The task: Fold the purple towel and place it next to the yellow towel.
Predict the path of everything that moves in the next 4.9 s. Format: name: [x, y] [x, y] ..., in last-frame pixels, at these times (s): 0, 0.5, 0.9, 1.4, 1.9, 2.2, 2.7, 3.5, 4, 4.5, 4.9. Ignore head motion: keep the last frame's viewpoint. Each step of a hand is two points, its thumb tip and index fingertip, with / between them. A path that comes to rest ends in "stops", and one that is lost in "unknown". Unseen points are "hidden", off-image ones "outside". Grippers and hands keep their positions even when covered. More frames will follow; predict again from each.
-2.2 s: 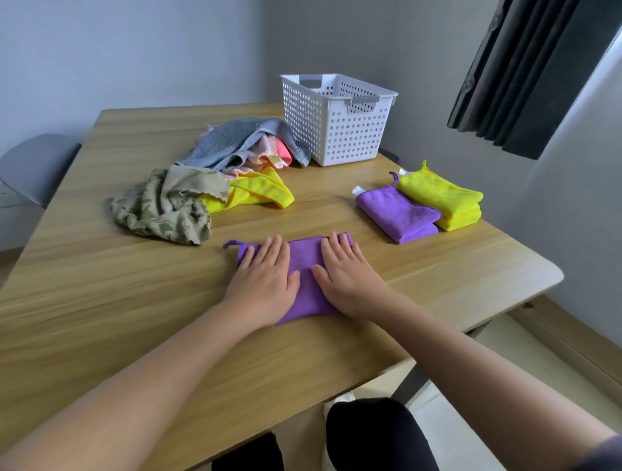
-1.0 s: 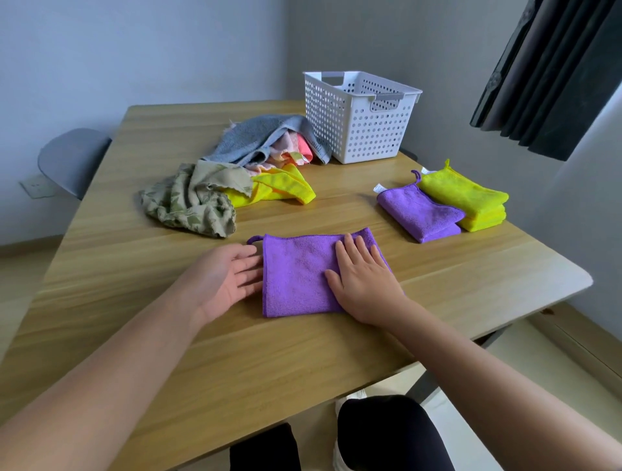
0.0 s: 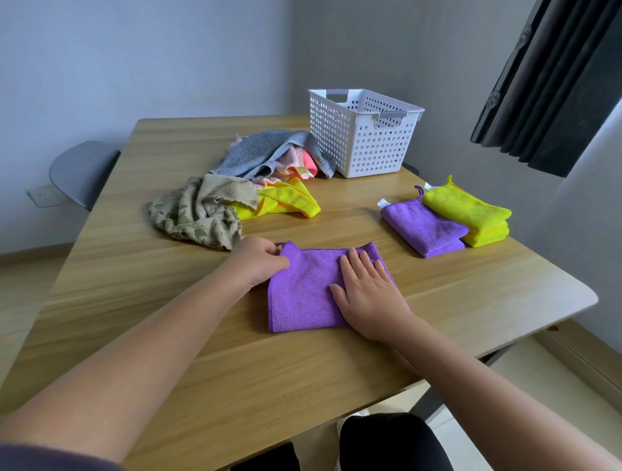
purple towel: [324, 287] [324, 287] [324, 290] [323, 289] [327, 289] [330, 299] [364, 334] [388, 340] [377, 313] [375, 316] [374, 304]
left hand: [285, 261]/[281, 265] [288, 283]/[287, 290] [298, 288]/[281, 294] [253, 283]/[258, 287] [326, 291]/[308, 256] [330, 308]/[308, 278] [353, 370]/[334, 303] [350, 319]/[352, 323] [341, 268]/[321, 281] [360, 287]/[355, 276] [371, 269]/[371, 258]
right hand: [332, 281]/[341, 251] [330, 282]/[341, 251] [331, 282]/[341, 252] [331, 282]/[342, 252] [336, 289]/[345, 255] [345, 294]/[346, 258] [399, 429]/[381, 327] [431, 331]/[429, 351] [422, 282]/[424, 288] [407, 286]/[395, 273] [396, 295]/[410, 301]

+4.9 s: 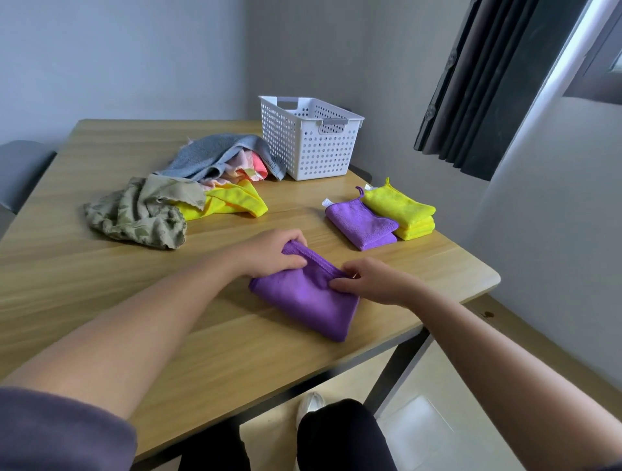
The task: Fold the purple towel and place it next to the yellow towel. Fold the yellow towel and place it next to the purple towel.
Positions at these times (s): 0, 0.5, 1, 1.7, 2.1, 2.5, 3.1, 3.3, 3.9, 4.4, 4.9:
purple towel: [307, 290] [351, 217] [363, 225] [364, 218] [365, 213] stops
yellow towel: [225, 199] [225, 199] [225, 199] [225, 199] [225, 199] [225, 199] [230, 211] [236, 221] [268, 210] [249, 210] [246, 218]
green leaf-patterned cloth: [144, 210] [144, 210] [144, 210] [144, 210] [144, 210] [144, 210] [144, 210] [148, 215] [143, 222] [143, 230] [143, 230]
left hand: [306, 260]/[306, 250] [335, 172]/[334, 174] [363, 200]/[357, 190] [367, 210]/[354, 194] [301, 216]/[302, 200] [227, 224]/[228, 207] [211, 226]/[204, 206] [215, 232]/[199, 197] [208, 225]/[195, 199] [220, 209]/[223, 216] [246, 228]/[239, 212]
right hand: [329, 282]/[342, 287] [380, 211]/[371, 213] [388, 223]/[388, 215] [383, 216]/[382, 199] [363, 200]/[364, 176] [262, 227]/[257, 203] [265, 225]/[260, 215] [259, 223]/[262, 225] [311, 193]/[305, 203] [286, 192]/[289, 186] [274, 205]/[270, 209]

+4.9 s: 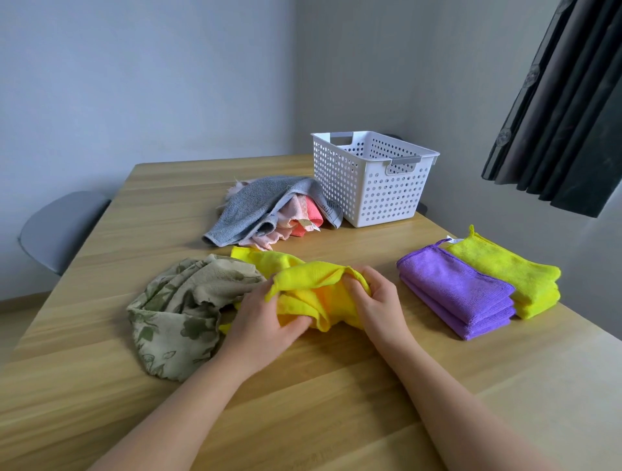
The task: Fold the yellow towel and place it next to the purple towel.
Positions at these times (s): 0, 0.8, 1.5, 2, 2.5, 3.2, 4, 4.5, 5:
yellow towel: [306, 289] [307, 307] [371, 277] [368, 247] [355, 186] [342, 403] [329, 360] [331, 357] [330, 353]
left hand: [311, 315]/[299, 287] [271, 250]/[250, 295] outside/[201, 59] outside/[204, 25] [181, 29]/[187, 67] [233, 370]/[224, 411] [252, 304]/[247, 290] [253, 300]/[246, 290] [254, 287]/[256, 285]
right hand: [345, 277]/[339, 282] [385, 290]/[381, 289] outside outside/[575, 23] [599, 71]/[568, 71] [478, 390]/[468, 398] [407, 314]/[407, 305] [414, 314]/[414, 307] [416, 310]/[410, 297]

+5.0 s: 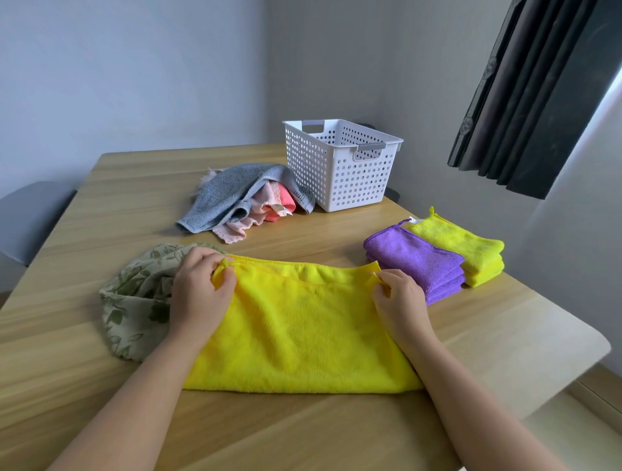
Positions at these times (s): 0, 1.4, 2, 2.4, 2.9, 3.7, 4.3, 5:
yellow towel: [301, 326] [307, 318] [305, 317] [310, 315] [323, 326] [312, 395] [311, 381] [328, 354]
green leaf-patterned cloth: [148, 297] [148, 297] [148, 297] [148, 297] [148, 297] [148, 297] [161, 298] [154, 277]
left hand: [226, 267]/[229, 265] [225, 251]/[226, 250] [219, 251]/[223, 249] [222, 249]/[221, 248] [198, 274]/[201, 273] [197, 322]/[205, 323] [226, 292]/[218, 277] [313, 311]/[299, 277]
right hand: [378, 283]/[373, 272] [398, 264]/[403, 265] [395, 269]/[393, 266] [410, 259]/[408, 259] [454, 255]/[455, 261] [415, 313]/[418, 316] [331, 361]/[312, 321] [346, 352]/[336, 303]

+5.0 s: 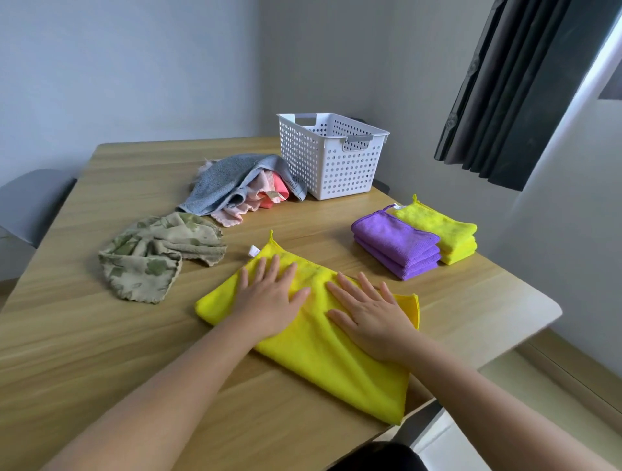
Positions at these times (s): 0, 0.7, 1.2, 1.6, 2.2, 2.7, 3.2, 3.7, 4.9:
left hand: [304, 283]/[292, 254] [318, 307]/[297, 275] [301, 284]/[290, 252] [284, 276]/[271, 251] [273, 262]/[252, 240] [301, 329]/[277, 290] [389, 400]/[369, 331] [347, 465]/[328, 351] [252, 273]/[244, 298]
right hand: [332, 311]/[324, 276] [346, 321]/[333, 282] [330, 291]/[338, 262] [338, 266]/[342, 253] [315, 261]/[328, 238] [337, 314]/[338, 279] [416, 387]/[388, 354] [399, 418]/[380, 361] [356, 269]/[363, 282]

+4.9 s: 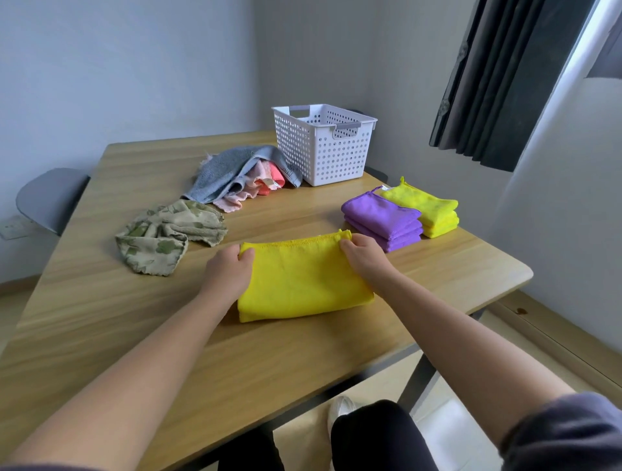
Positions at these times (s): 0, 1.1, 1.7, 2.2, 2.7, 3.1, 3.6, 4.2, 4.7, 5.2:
yellow towel: [299, 278] [294, 278] [304, 280] [302, 280] [297, 282] [296, 283] [302, 280] [314, 284] [316, 289] [327, 328]
left hand: [248, 246]/[241, 266] [255, 244]/[249, 231] [305, 284]/[292, 251] [279, 261]/[275, 234] [274, 272]/[259, 248] [286, 268]/[279, 242] [296, 279]/[279, 268] [301, 260]/[293, 245] [306, 277]/[299, 248] [333, 355]/[329, 314]
right hand: [342, 241]/[347, 251] [332, 232]/[341, 231] [346, 290]/[341, 276] [309, 252]/[310, 230] [312, 266]/[321, 245] [294, 281]/[307, 253] [317, 274]/[312, 242] [314, 273]/[319, 245] [312, 280]/[318, 251] [335, 330]/[328, 288]

